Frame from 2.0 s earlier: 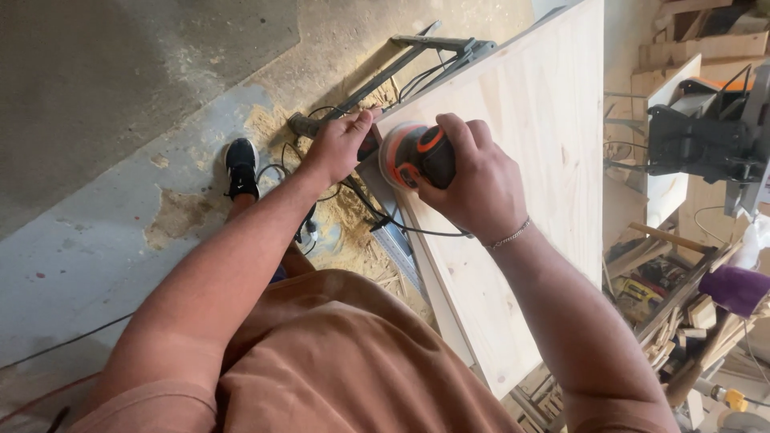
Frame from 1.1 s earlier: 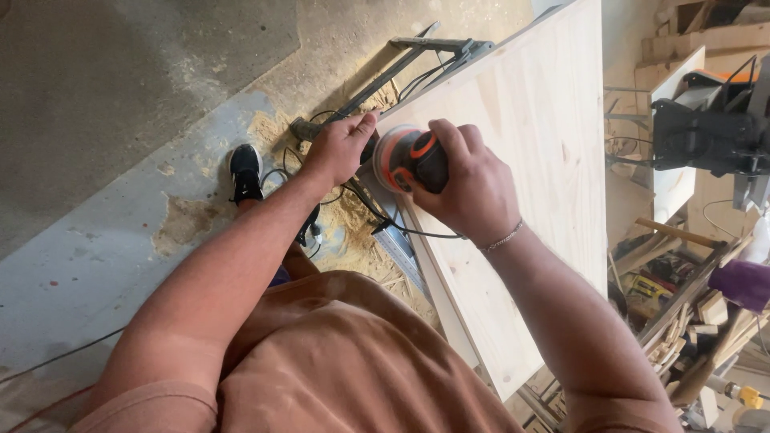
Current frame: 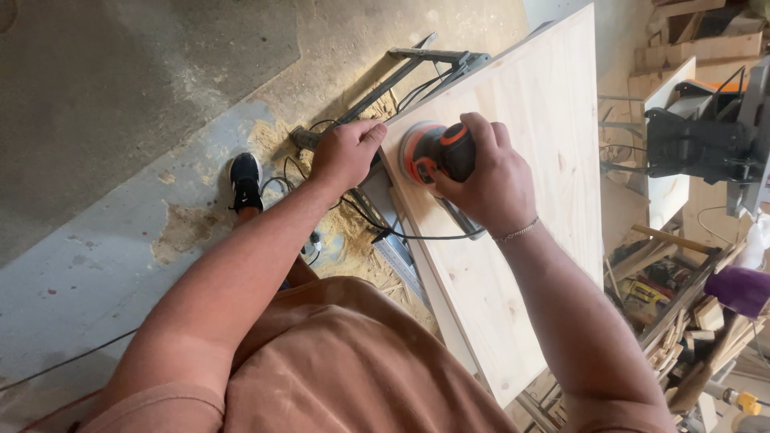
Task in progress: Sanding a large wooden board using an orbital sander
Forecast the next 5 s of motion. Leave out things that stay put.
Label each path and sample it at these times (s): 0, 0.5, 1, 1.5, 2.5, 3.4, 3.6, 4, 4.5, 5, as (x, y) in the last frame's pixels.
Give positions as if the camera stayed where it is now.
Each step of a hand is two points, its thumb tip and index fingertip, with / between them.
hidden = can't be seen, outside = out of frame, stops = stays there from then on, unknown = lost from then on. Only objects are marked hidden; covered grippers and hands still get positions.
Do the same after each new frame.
orange and black orbital sander: (438, 153) (447, 143) (450, 135) (467, 110) (468, 271) (482, 281) (464, 279) (489, 286) (493, 289) (510, 215)
left hand: (386, 124)/(384, 125) (389, 126)/(387, 126) (384, 126)/(387, 125) (367, 107)/(382, 127) (386, 165)/(368, 166) (372, 229)/(400, 189) (376, 242)/(407, 203) (401, 252)/(406, 202) (467, 219)/(489, 175) (562, 92)/(586, 50)
right hand: (436, 183)/(464, 119) (446, 171)/(476, 108) (446, 161)/(479, 101) (463, 124)/(501, 73) (460, 299)/(491, 259) (473, 299)/(500, 267) (447, 289)/(476, 259) (475, 298)/(502, 264) (481, 302)/(507, 270) (491, 218)/(522, 203)

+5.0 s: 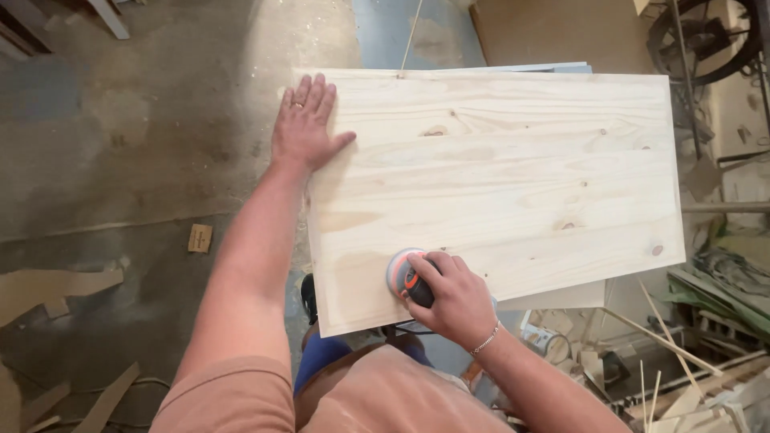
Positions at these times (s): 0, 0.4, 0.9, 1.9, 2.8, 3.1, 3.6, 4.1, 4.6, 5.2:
orange and black orbital sander: (413, 279) (371, 213) (321, 136) (301, 239) (406, 292) (471, 253) (409, 208) (388, 137) (468, 153) (455, 268)
left hand: (355, 130)/(332, 82) (332, 133)/(314, 92) (345, 314)/(331, 270) (279, 306)/(280, 289) (363, 239)/(345, 195) (392, 310)/(388, 257) (380, 340)/(407, 304) (396, 334)/(404, 287) (396, 269)/(386, 222) (413, 211)/(393, 166)
right hand: (405, 297)/(409, 262) (364, 224)/(381, 183) (318, 132)/(329, 91) (301, 257)/(289, 216) (400, 310)/(410, 271) (469, 263)/(491, 224) (404, 219)/(415, 178) (387, 141)/(393, 96) (474, 161)/(481, 116) (445, 286)/(456, 242)

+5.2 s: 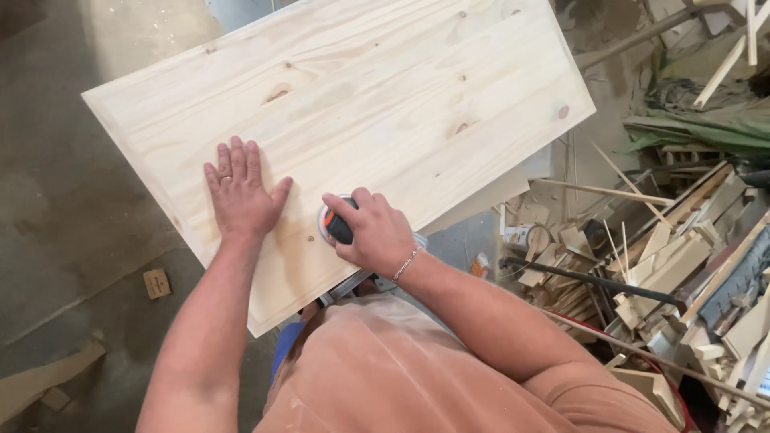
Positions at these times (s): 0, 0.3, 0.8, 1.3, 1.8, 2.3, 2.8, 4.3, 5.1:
orange and black orbital sander: (338, 223) (386, 226) (466, 180) (452, 187) (362, 247) (383, 240) (464, 182) (456, 72) (400, 49)
left hand: (291, 183)/(253, 146) (299, 186)/(258, 153) (401, 274)/(409, 230) (323, 303)/(340, 269) (317, 305)/(295, 260) (346, 286)/(325, 233) (380, 256)/(359, 205) (323, 191)/(277, 163) (318, 196)/(277, 165)
right hand: (337, 244)/(327, 197) (381, 246)/(382, 204) (467, 185)/(483, 145) (453, 195)/(469, 153) (360, 268)/(354, 222) (380, 262)/(380, 217) (462, 189)/(478, 151) (451, 71)/(460, 35) (400, 53)/(391, 12)

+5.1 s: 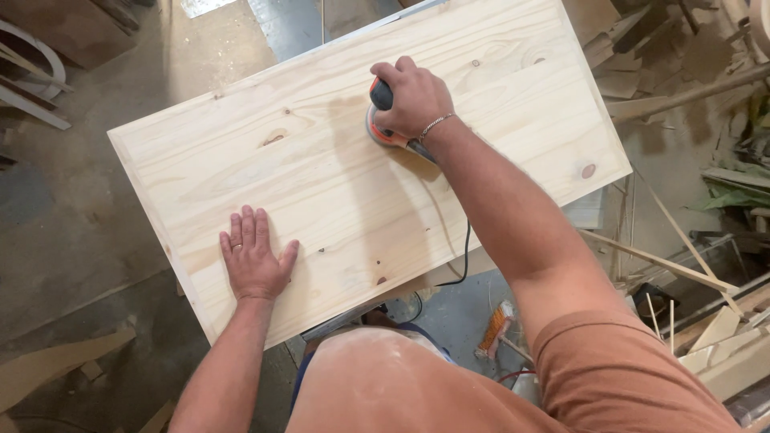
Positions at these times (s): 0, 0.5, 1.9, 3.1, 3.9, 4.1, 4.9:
orange and black orbital sander: (384, 111) (402, 181) (467, 243) (490, 222) (533, 196) (513, 207) (470, 246)
left hand: (294, 243)/(259, 210) (297, 245)/(262, 212) (305, 249)/(269, 218) (413, 220)/(412, 200) outside/(577, 432) outside/(543, 406) (591, 375)/(554, 292)
right hand: (383, 114)/(376, 75) (404, 192)/(400, 151) (463, 253)/(472, 207) (486, 235)/(494, 191) (529, 204)/(541, 163) (507, 219)/(519, 173) (462, 263)/(471, 219)

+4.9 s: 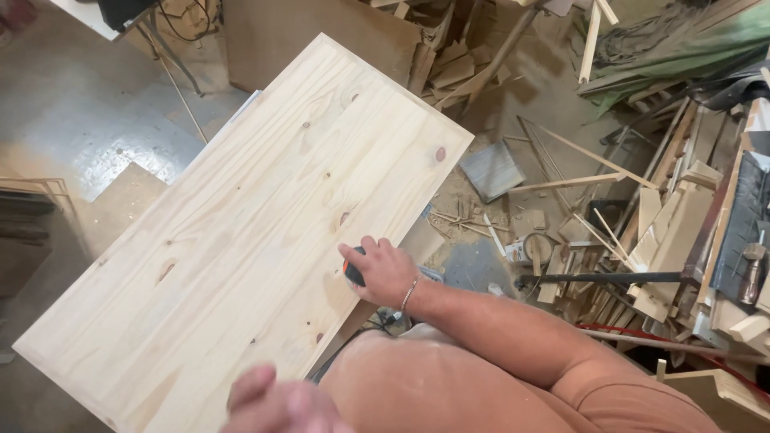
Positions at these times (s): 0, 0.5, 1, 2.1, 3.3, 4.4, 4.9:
orange and black orbital sander: (355, 268) (392, 216) (429, 180) (355, 249) (407, 192) (399, 203) (422, 175)
left hand: (343, 337)/(310, 288) (296, 286)/(265, 271) (293, 292)/(262, 273) stops
right hand: (357, 285)/(342, 247) (392, 227)/(388, 188) (429, 182)/(431, 149) (361, 260)/(349, 227) (407, 191)/(408, 160) (398, 206)/(399, 172) (424, 170)/(427, 140)

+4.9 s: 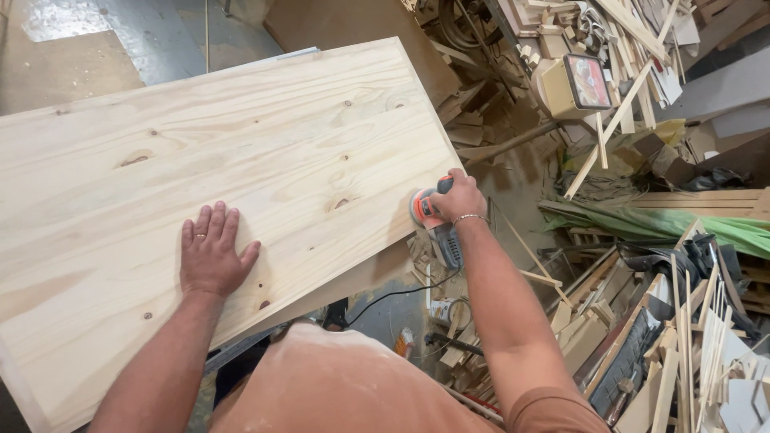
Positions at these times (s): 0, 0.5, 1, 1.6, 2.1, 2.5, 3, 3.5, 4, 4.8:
orange and black orbital sander: (431, 203) (412, 221) (440, 207) (391, 233) (421, 219) (457, 201) (472, 183) (468, 176) (462, 189) (467, 181)
left hand: (257, 244)/(235, 212) (258, 244)/(235, 211) (258, 244)/(235, 213) (260, 243)/(236, 213) (279, 237)/(244, 212) (278, 238)/(245, 212) (278, 237)/(247, 211) (278, 237)/(247, 210) (279, 236)/(248, 211) (382, 237)/(350, 212)
right hand: (437, 200)/(449, 176) (414, 220)/(425, 192) (446, 204)/(459, 181) (393, 238)/(404, 207) (423, 221)/(437, 194) (463, 199)/(476, 176) (479, 180)/(488, 157) (472, 178)/(476, 152) (465, 191)/(472, 165) (471, 183)/(472, 155)

